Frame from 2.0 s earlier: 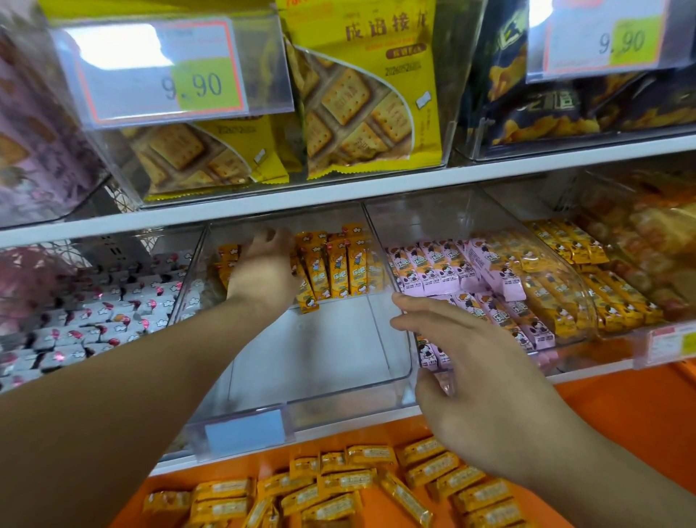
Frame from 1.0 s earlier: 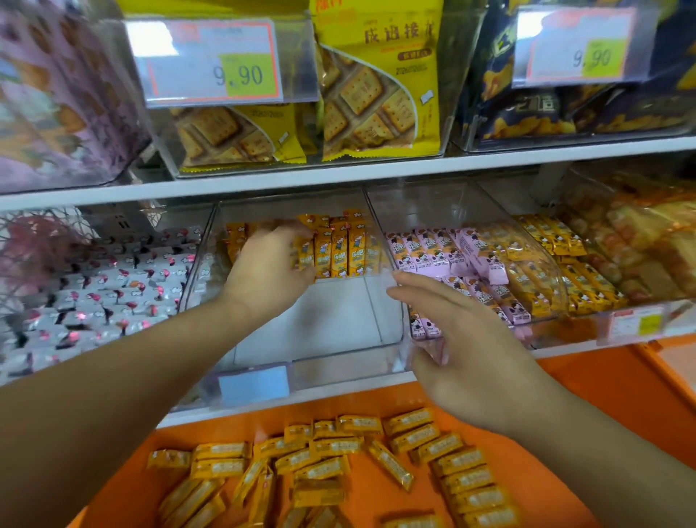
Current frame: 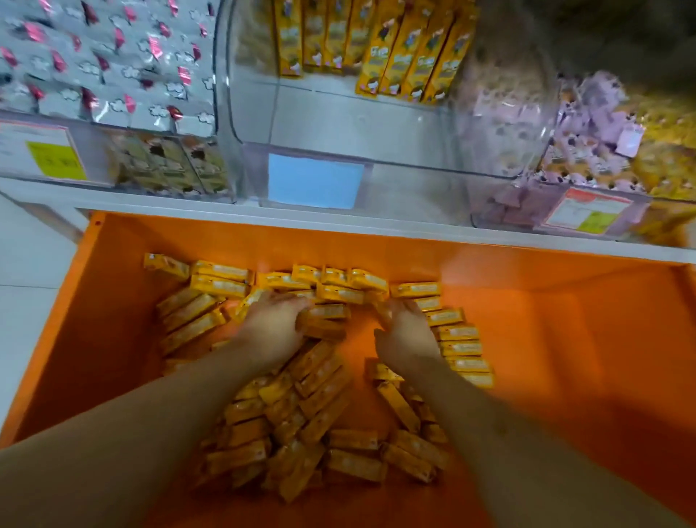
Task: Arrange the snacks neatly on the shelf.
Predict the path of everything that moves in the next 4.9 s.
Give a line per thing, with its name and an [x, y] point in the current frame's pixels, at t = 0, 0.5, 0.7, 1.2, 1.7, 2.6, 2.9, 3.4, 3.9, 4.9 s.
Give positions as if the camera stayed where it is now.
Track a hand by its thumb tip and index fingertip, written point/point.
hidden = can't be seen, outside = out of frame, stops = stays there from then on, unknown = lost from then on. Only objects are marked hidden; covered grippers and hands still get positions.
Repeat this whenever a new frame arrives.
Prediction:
orange snack bar pack: [381, 310] [382, 321] [386, 319] [397, 275] [361, 264] [368, 190] [377, 184] [366, 30] [358, 16] [360, 39]
orange snack bar pack: [323, 327] [322, 332] [322, 328] [322, 312] [328, 322] [355, 244] [368, 245] outside outside [337, 32]
left hand: [305, 325]/[314, 308] [297, 335]/[309, 324] [317, 336]/[314, 321] [291, 265]/[311, 278] [323, 326]/[325, 299] [331, 230]/[327, 206] [330, 215]/[325, 180] outside outside [352, 4]/outside
right hand: [377, 335]/[378, 303] [379, 323]/[391, 328] [382, 327]/[393, 331] [443, 288]/[417, 260] [430, 261]/[387, 268] [436, 220]/[426, 184] [444, 206]/[443, 163] [364, 10]/outside outside [372, 2]/outside

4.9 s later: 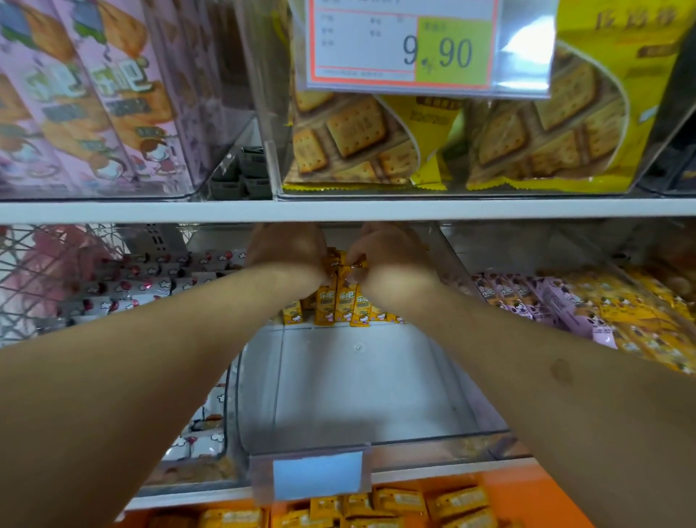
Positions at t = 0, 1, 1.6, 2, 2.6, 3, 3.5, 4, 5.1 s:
orange snack bar pack: [345, 296] [334, 309] stops
left hand: [334, 279]/[322, 260] [350, 362]/[347, 316] outside outside outside outside outside outside outside
right hand: [349, 275]/[348, 264] [373, 360]/[380, 324] outside outside outside outside outside outside outside/[299, 456]

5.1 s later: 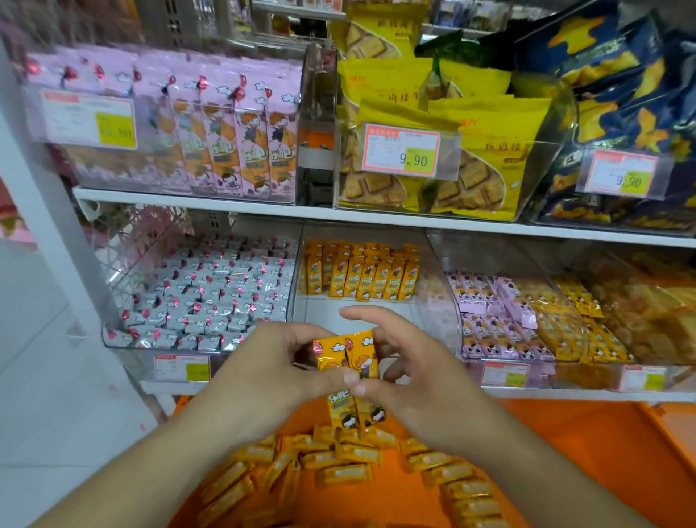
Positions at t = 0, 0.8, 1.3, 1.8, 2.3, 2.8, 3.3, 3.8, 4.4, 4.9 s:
orange snack bar pack: [336, 381] [314, 268] [314, 273] [314, 280] [313, 282] [312, 284] [312, 286] [312, 285] [316, 283] [310, 324]
orange snack bar pack: [365, 376] [336, 251] [335, 252] [331, 259] [329, 269] [328, 272] stops
left hand: [358, 375]/[354, 358] [315, 277]/[321, 255] [310, 263]/[318, 249] [312, 257]/[314, 250] [309, 271]/[315, 249] [314, 255]/[313, 244] [305, 267]/[310, 249] [312, 258]/[313, 247] [315, 270]/[319, 255] [314, 466]/[327, 447]
right hand: [354, 386]/[345, 315] [336, 249]/[330, 229] [335, 249]/[329, 228] [335, 259]/[328, 239] [336, 265]/[331, 248] [335, 276]/[330, 247] [324, 280]/[326, 252] [316, 284]/[327, 252] [335, 294]/[349, 253] [380, 497]/[387, 462]

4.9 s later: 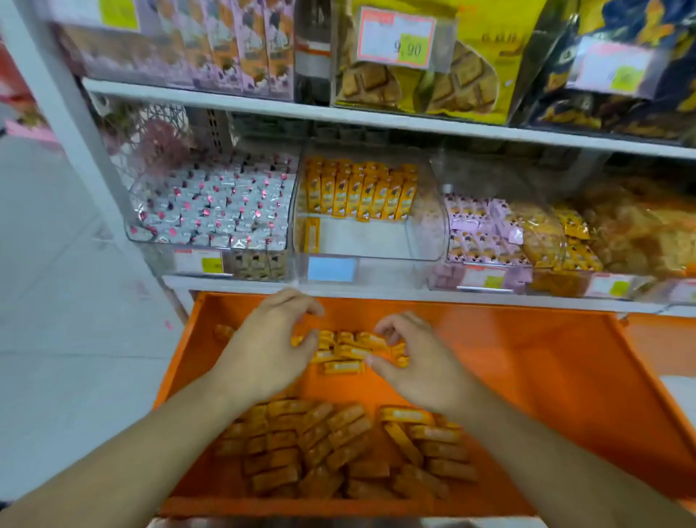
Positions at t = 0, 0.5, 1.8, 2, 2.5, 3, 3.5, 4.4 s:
pair of orange snack bar packs: hidden hidden [323, 404] [325, 411] [333, 402] [314, 397] [321, 345] [337, 303]
orange snack bar pack: hidden hidden hidden hidden [364, 418] [347, 423] [364, 347] [375, 302]
left hand: [313, 334]/[323, 319] [318, 415]/[322, 398] [319, 410]/[325, 394] [327, 413]/[327, 405] [343, 414]/[338, 399] [322, 414]/[306, 405] [347, 355]/[336, 345] [339, 304]/[345, 289]
right hand: [367, 359]/[374, 337] [346, 436]/[343, 415] [362, 438]/[364, 414] [365, 437]/[361, 407] [355, 399]/[349, 381] [345, 456]/[347, 413] [359, 355]/[358, 331] [380, 303]/[360, 283]

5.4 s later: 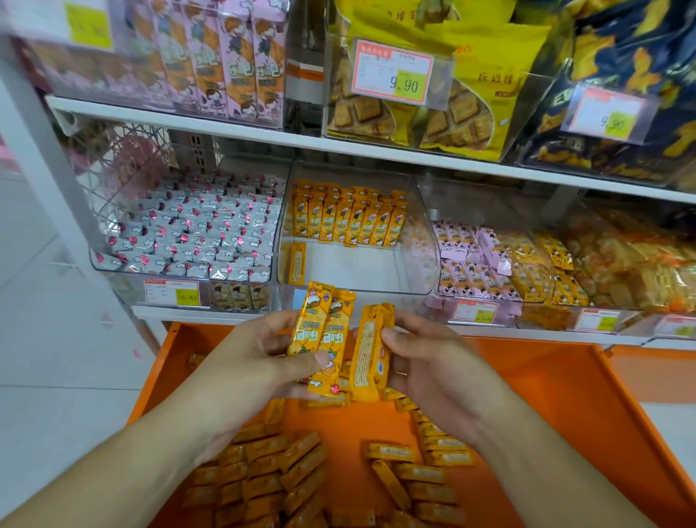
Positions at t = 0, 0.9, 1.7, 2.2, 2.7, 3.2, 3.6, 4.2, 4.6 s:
pair of orange snack bar packs: [322, 337] [326, 345] [324, 389] [356, 322] [326, 350] [322, 360] [359, 267] [375, 234] [376, 233]
orange snack bar pack: [371, 352] [363, 376] [351, 439] [357, 365] [356, 308] [360, 342] [396, 254] [397, 231] [397, 236]
left hand: [327, 358]/[330, 324] [327, 364]/[337, 331] [332, 396]/[312, 394] [334, 355]/[339, 357] [312, 326]/[318, 318] [328, 345]/[332, 323] [373, 255]/[372, 237] [387, 223]/[382, 214] [382, 238]/[377, 207]
right hand: [378, 337]/[359, 324] [376, 327]/[372, 339] [348, 355]/[335, 333] [384, 307]/[384, 300] [368, 345]/[376, 322] [352, 360]/[351, 339] [381, 270]/[376, 210] [398, 220]/[393, 209] [402, 227]/[396, 212]

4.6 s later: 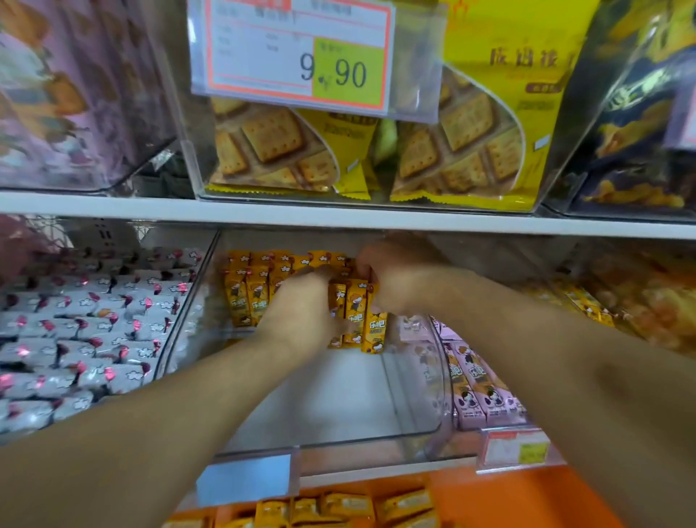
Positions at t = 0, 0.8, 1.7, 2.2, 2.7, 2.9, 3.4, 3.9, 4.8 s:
orange snack bar pack: [214, 398] [214, 398] [214, 398] [214, 398] [220, 400] [226, 380] [257, 324] [292, 305] [320, 313]
left hand: [354, 324]/[343, 278] [340, 302]/[336, 274] [198, 353]/[208, 300] [175, 363]/[182, 296] [180, 364]/[186, 298] [177, 362]/[187, 296] [272, 317]/[287, 272] [281, 297]/[277, 282] [307, 298]/[299, 302]
right hand: [381, 304]/[370, 283] [391, 289]/[371, 278] [246, 392]/[243, 333] [222, 424]/[230, 358] [222, 439]/[230, 351] [224, 411]/[244, 341] [296, 293]/[262, 319] [385, 277]/[348, 267] [371, 308]/[337, 272]

